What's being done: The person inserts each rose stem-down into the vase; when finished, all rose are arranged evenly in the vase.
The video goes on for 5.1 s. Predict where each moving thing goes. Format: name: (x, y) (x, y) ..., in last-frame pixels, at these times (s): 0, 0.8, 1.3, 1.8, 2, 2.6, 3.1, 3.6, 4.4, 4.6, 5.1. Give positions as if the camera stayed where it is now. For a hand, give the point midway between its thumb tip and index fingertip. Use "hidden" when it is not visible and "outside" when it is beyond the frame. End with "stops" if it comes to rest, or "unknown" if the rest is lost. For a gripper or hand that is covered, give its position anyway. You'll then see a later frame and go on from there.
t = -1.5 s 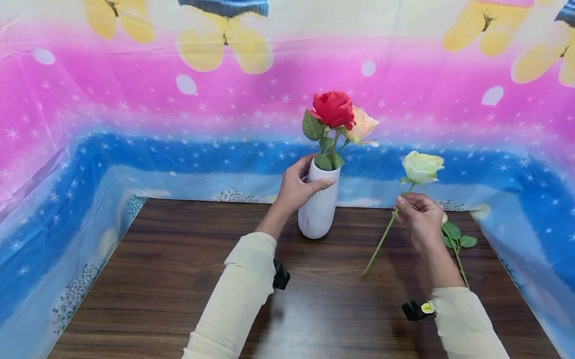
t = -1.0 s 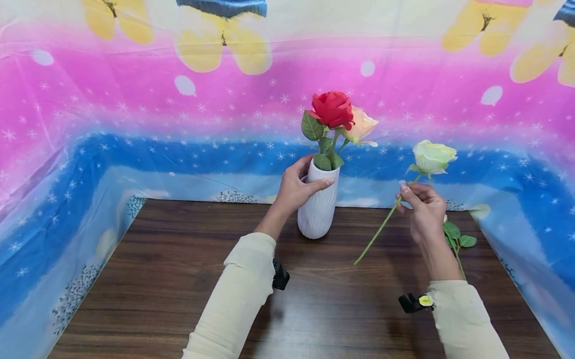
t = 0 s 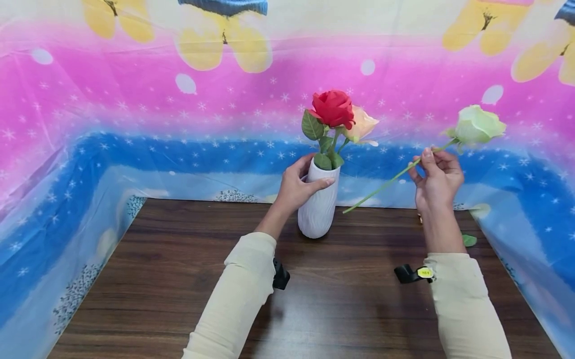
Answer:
pale green rose: (477, 126) (521, 105) (503, 83) (467, 78) (451, 81) (406, 101) (358, 125) (357, 132) (367, 143) stops
right hand: (415, 150) (441, 124) (422, 112) (396, 113) (386, 116) (358, 134) (331, 151) (331, 157) (335, 169) (336, 173) (340, 191)

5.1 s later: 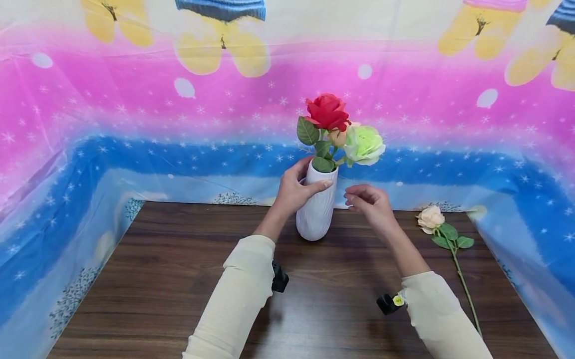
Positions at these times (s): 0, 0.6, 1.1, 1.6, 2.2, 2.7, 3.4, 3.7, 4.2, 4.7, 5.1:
peach rose with leaves: (430, 219) (430, 219) (430, 219) (430, 219) (430, 219) (430, 219) (430, 221) (429, 223) (439, 211) (444, 196) (450, 184)
right hand: (338, 193) (361, 219) (385, 232) (419, 240) (442, 247) (441, 248) (439, 252) (434, 257) (427, 248) (418, 235) (416, 223)

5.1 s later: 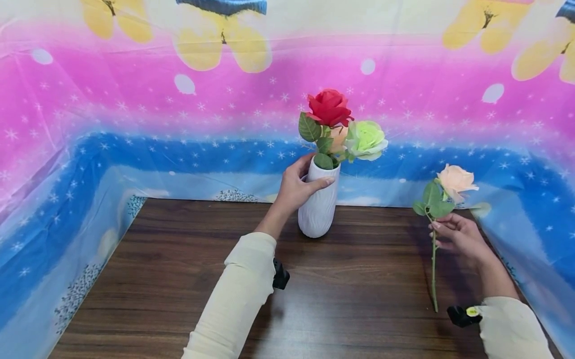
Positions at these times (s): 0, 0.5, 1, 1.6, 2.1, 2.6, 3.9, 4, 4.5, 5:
peach rose with leaves: (456, 182) (456, 172) (448, 161) (443, 149) (435, 133) (448, 98) (471, 47) (451, 62) (384, 104) (365, 123)
right hand: (419, 221) (415, 210) (407, 204) (396, 190) (381, 180) (369, 148) (366, 95) (356, 105) (330, 141) (327, 148)

